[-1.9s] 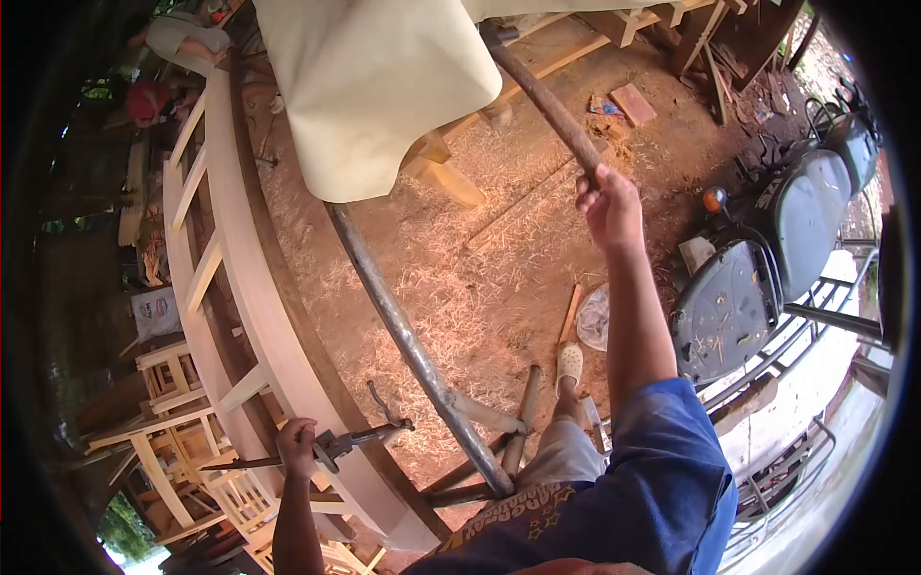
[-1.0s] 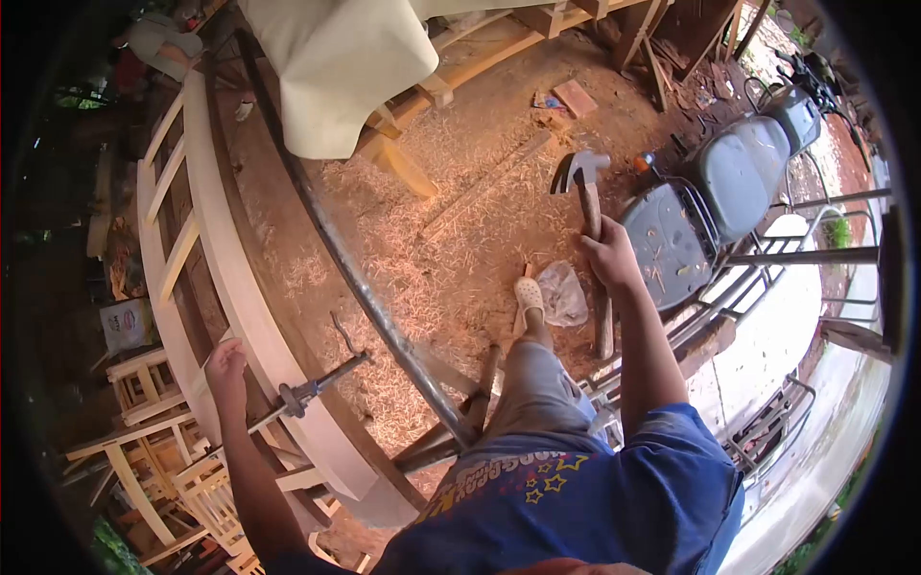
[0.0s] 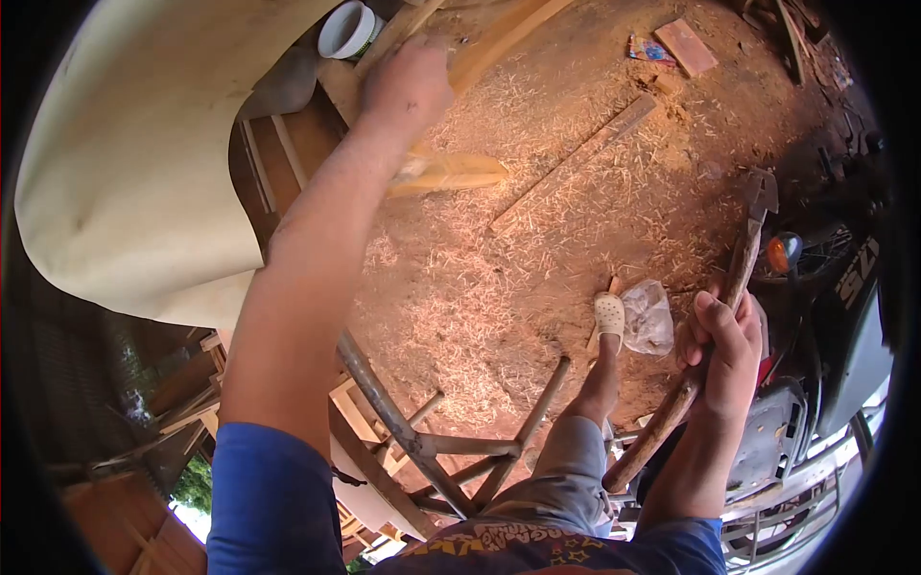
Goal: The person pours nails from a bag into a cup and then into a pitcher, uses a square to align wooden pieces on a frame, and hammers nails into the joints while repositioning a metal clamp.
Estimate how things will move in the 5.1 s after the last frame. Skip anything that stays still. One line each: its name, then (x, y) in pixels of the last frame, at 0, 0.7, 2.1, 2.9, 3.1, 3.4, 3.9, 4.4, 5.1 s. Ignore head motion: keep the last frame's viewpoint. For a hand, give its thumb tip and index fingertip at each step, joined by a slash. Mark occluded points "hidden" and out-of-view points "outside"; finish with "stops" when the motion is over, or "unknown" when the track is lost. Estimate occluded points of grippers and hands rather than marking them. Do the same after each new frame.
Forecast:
claw hammer with wooden handle: (718, 319) (700, 332) (716, 332) (716, 322) (718, 317) (721, 315) (721, 323) (713, 336) (700, 350)
white plastic cup of nails: (350, 30) (368, 32) (675, 267) (667, 288) (668, 283) (668, 280) (672, 286) (675, 286) (668, 296)
plastic bag of nails in a tub: hidden hidden outside outside outside outside (501, 25) (550, 164) (481, 303)
left hand: (437, 67)/(433, 60) (364, 34)/(356, 30) (623, 324)/(645, 311) outside outside outside (453, 29)/outside (485, 169)/(479, 111) (413, 311)/(398, 254)
right hand: (707, 292)/(710, 295) (683, 312)/(688, 310) (689, 296)/(701, 307) (687, 311)/(696, 292) (686, 307)/(695, 287) (688, 306)/(695, 285) (690, 312)/(696, 292) (690, 315)/(701, 298) (688, 322)/(695, 308)

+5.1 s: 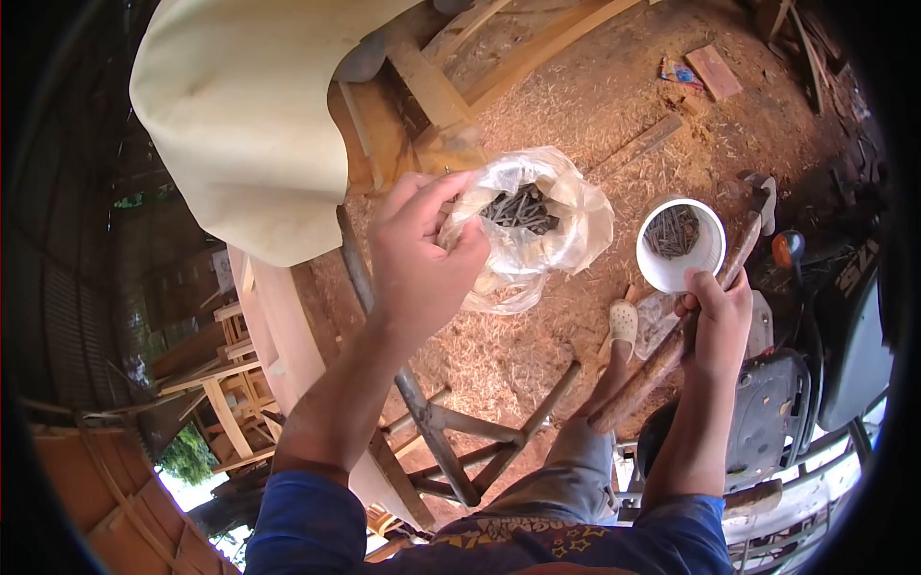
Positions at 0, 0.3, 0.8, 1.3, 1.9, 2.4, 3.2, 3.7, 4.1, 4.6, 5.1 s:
plastic bag of nails in a tub: (527, 226) (518, 244) (529, 265) (546, 281) (502, 173) hidden hidden hidden hidden hidden hidden
translucent plastic pitcher of nails: (361, 60) (361, 60) (361, 60) (361, 60) (361, 60) (361, 60) (361, 60) (342, 49) (380, 42) (518, 125) (543, 167)
left hand: (470, 227)/(466, 174) (462, 244)/(456, 191) (457, 274)/(462, 226) (476, 289)/(503, 243) (465, 164)/(457, 138) outside outside (287, 31)/(278, 26) (323, 74)/(315, 60) (444, 221)/(457, 210) (465, 278)/(476, 274)

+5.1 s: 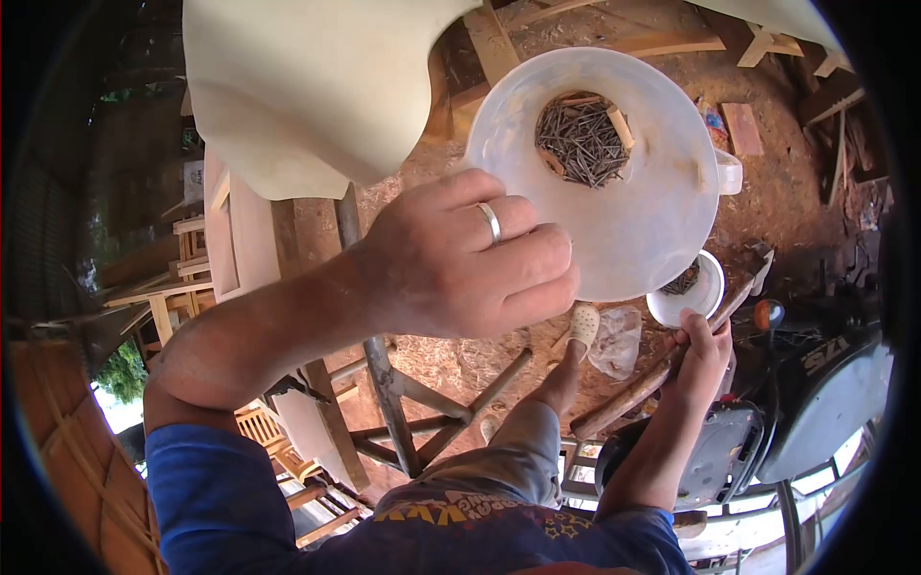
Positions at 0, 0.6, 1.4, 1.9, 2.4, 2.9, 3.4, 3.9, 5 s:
claw hammer with wooden handle: (688, 345) (675, 233) hidden hidden (663, 283) (396, 522) (339, 489) (334, 487) (212, 453)
white plastic cup of nails: (686, 289) (635, 173) hidden hidden hidden hidden hidden hidden hidden
translucent plastic pitcher of nails: (593, 170) (486, 255) (348, 361) (318, 353) (191, 439) (280, 464) (295, 468) stops
left hand: (519, 266)/(542, 268) (374, 369)/(380, 371) (276, 449)/(269, 450) (263, 445)/(251, 444) (191, 478)/(179, 477) (271, 498)/(265, 498) (257, 492)/(251, 486) (285, 413)/(277, 399) (278, 413)/(276, 401)
right hand: (691, 311)/(699, 301) (647, 204)/(659, 216) outside outside (659, 255)/(666, 259) (375, 508)/(379, 495) (323, 470)/(336, 471) (327, 471)/(332, 473) (224, 454)/(214, 440)

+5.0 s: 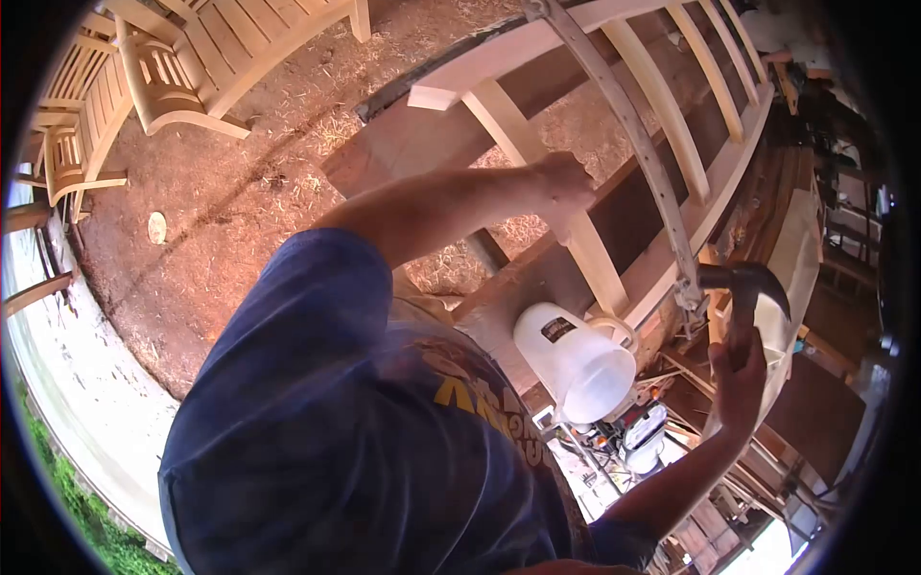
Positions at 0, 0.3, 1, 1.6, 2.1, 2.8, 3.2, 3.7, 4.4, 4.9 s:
claw hammer with wooden handle: (738, 352) outside outside outside outside (792, 172) (737, 317) (715, 280) (717, 18) outside
left hand: (557, 226)/(561, 202) (533, 190)/(538, 181) (547, 180)/(553, 178) (535, 195)/(548, 182) (530, 199)/(543, 184) (545, 209)/(554, 177) (539, 47)/(528, 10) (530, 59)/(527, 35) outside outside
right hand: (714, 348)/(735, 327) (577, 16)/outside outside outside (465, 11)/(434, 22) (781, 180)/(799, 146) (741, 294)/(740, 294) (712, 262)/(708, 273) (742, 39)/(715, 0) outside

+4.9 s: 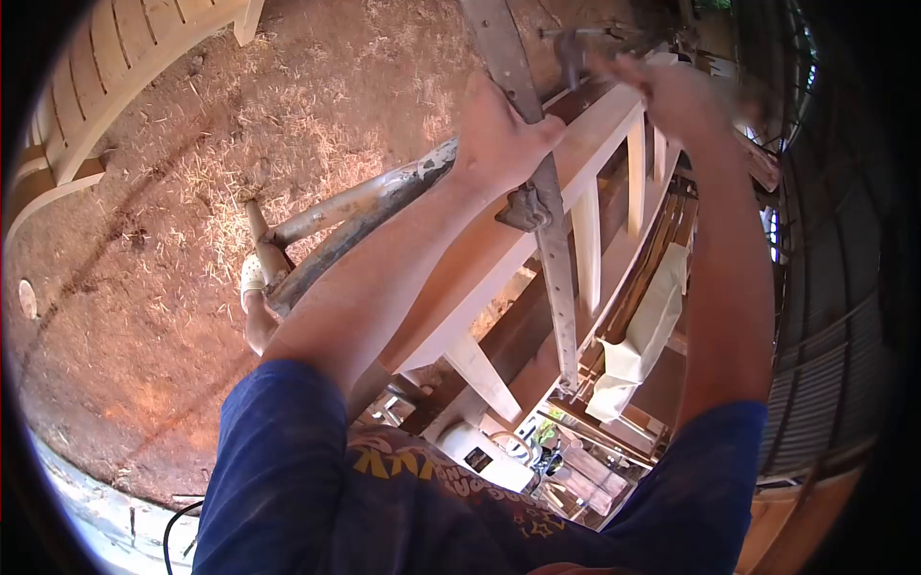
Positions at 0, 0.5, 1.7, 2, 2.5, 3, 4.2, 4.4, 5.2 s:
claw hammer with wooden handle: (665, 95) (663, 81) (558, 462) (524, 471) (524, 474) (539, 456) (418, 429) (407, 430) (407, 430)
left hand: (552, 123)/(516, 109) (552, 122)/(517, 99) (481, 320)/(465, 278) (468, 306)/(455, 267) (490, 338)/(476, 303) (464, 309)/(444, 272) (385, 296)/(357, 281) (197, 330)/(182, 319) (29, 319)/(29, 313)
right hand: (659, 93)/(625, 53) (653, 90)/(626, 57) (558, 470)/(559, 470) (529, 477)/(527, 479) (533, 484)/(535, 478) (531, 469)/(535, 468) (422, 474)/(425, 465) outside unknown

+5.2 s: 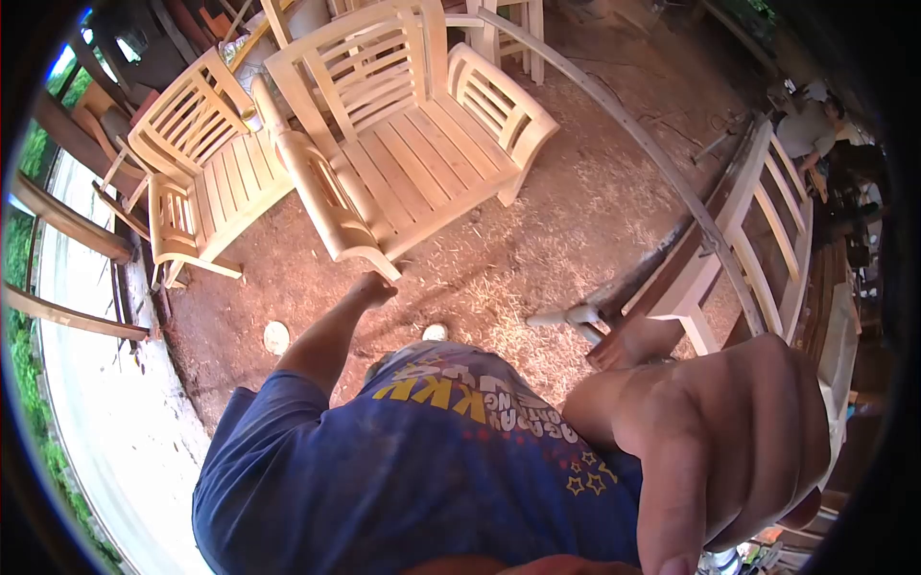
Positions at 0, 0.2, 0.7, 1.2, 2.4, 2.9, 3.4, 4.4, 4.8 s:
left hand: (396, 291)/(388, 293) (371, 274)/(362, 278) (432, 236)/(430, 240) (472, 134)/(476, 137) (618, 178)/(618, 187) (658, 123)/(660, 130) (647, 152)/(650, 160) (622, 185)/(635, 203) (604, 191)/(602, 202)

